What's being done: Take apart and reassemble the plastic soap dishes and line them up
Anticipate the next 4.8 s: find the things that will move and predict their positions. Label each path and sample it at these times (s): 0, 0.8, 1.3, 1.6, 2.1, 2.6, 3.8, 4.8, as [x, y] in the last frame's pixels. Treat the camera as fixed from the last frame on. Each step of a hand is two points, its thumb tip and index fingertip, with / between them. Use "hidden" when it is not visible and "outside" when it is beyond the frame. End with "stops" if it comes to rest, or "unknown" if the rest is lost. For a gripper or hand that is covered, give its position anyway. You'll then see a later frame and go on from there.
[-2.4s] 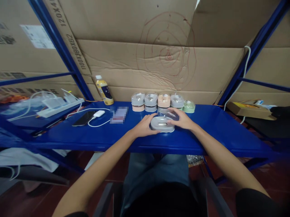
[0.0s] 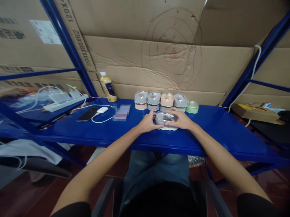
grey soap dish with clear lid: [166, 119] [167, 121] [168, 124] [193, 124] [205, 108] stops
green soap dish with clear lid: [192, 107] [192, 107] [192, 107] [192, 107] [192, 107] [192, 107] [165, 124] [166, 123]
left hand: [164, 127]/[159, 108] [164, 130]/[161, 109] [163, 134]/[161, 112] [163, 133]/[161, 114] [162, 132]/[161, 116] [162, 132]/[161, 116] [162, 133]/[162, 114] [162, 130]/[162, 124]
right hand: [165, 125]/[162, 112] [164, 127]/[162, 113] [169, 134]/[164, 115] [192, 131]/[193, 117] [204, 105]/[209, 105] [191, 114]/[192, 105] [170, 124]/[168, 110] [178, 109]/[177, 107]

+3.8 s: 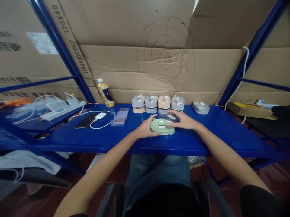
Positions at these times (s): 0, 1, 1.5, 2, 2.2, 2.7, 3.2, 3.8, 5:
green soap dish with clear lid: [162, 126] [162, 125] [163, 126] [163, 127] [168, 127] [196, 123] [189, 107] hidden [190, 107]
grey soap dish with clear lid: [178, 102] [178, 102] [178, 102] [178, 102] [178, 102] [178, 102] [178, 102] [178, 103] [161, 124]
left hand: [161, 135]/[160, 116] [160, 132]/[161, 126] [160, 136]/[158, 111] [162, 138]/[158, 112] [161, 135]/[157, 113] [159, 129]/[156, 115] [158, 129]/[157, 117] [159, 129]/[157, 118] [162, 137]/[157, 114]
right hand: [168, 125]/[166, 112] [175, 110]/[175, 108] [164, 131]/[160, 116] [162, 134]/[157, 119] [165, 133]/[166, 118] [195, 132]/[193, 117] [189, 113]/[189, 104] [175, 109]/[178, 98] [161, 132]/[158, 115]

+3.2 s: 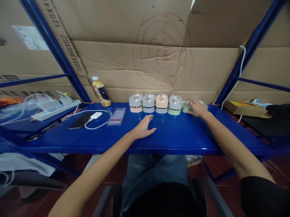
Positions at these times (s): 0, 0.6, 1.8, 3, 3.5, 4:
grey soap dish with clear lid: [175, 102] [175, 102] [158, 124] stops
left hand: [156, 128]/[155, 116] [156, 128]/[155, 118] [159, 136]/[155, 113] [158, 133]/[160, 123] [159, 135]/[153, 111] [159, 135]/[155, 114]
right hand: [186, 112]/[187, 103] [173, 109]/[176, 98] [159, 132]/[156, 114] [176, 106]/[173, 105] [161, 130]/[158, 115] [161, 135]/[156, 117]

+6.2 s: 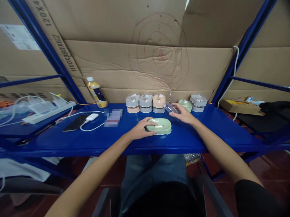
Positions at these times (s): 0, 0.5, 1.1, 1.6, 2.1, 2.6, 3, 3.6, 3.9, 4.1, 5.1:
green soap dish with clear lid: [159, 126] [151, 110] [159, 125] [158, 124] [169, 121] [172, 106] stops
peach soap dish with clear lid: [159, 101] [159, 101] [159, 101] [159, 101] [159, 101] [159, 101] [159, 101] [156, 112] [156, 122] [157, 123] [155, 119]
left hand: [156, 133]/[158, 126] [147, 117]/[148, 115] [157, 134]/[155, 114] [157, 133]/[153, 113] [150, 122]/[149, 116] [150, 123]/[149, 119] [150, 123]/[149, 119] [149, 116]/[149, 111] [154, 126]/[152, 113] [157, 131]/[152, 113] [152, 123]/[153, 120]
right hand: [169, 114]/[169, 105] [175, 105]/[175, 103] [166, 120]/[164, 109] [159, 133]/[155, 117] [173, 129]/[170, 118] [173, 111]/[176, 105] [163, 110]/[163, 98] [164, 119]/[158, 104] [169, 132]/[157, 114] [163, 134]/[155, 114] [175, 103]/[173, 102]

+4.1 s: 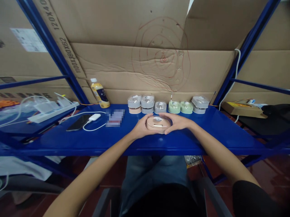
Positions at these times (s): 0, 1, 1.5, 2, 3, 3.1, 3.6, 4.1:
peach soap dish with clear lid: [158, 124] [156, 120] [159, 127] [157, 126] [185, 101] stops
grey soap dish with clear lid: [160, 107] [160, 107] [160, 107] [160, 107] [160, 107] [160, 107] [160, 111] [157, 125]
left hand: [158, 133]/[154, 114] [153, 124]/[154, 121] [158, 136]/[154, 114] [159, 136]/[156, 117] [153, 125]/[152, 118] [153, 125]/[152, 118] [153, 125]/[151, 118] [158, 135]/[152, 111]
right hand: [164, 135]/[156, 115] [177, 104]/[174, 104] [164, 124]/[162, 112] [158, 137]/[154, 118] [181, 100]/[189, 97] [180, 100]/[188, 95] [157, 116]/[160, 110] [159, 125]/[155, 108]

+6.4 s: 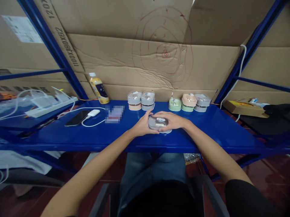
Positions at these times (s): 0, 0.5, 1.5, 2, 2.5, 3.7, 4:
grey soap dish with clear lid: [159, 123] [160, 117] [176, 98] stops
grey soap dish with clear lid: [148, 98] [148, 98] [148, 98] [147, 99] [159, 117] [158, 121] [153, 109]
left hand: [158, 134]/[153, 110] [153, 122]/[151, 113] [153, 122]/[151, 115] [150, 119]/[149, 114] [153, 118]/[150, 110] [156, 125]/[157, 122] [150, 116]/[151, 114]
right hand: [159, 132]/[151, 116] [160, 124]/[161, 108] [169, 101]/[177, 93] [149, 107]/[147, 95] [169, 124]/[160, 110] [177, 102]/[174, 101] [177, 101]/[174, 102]

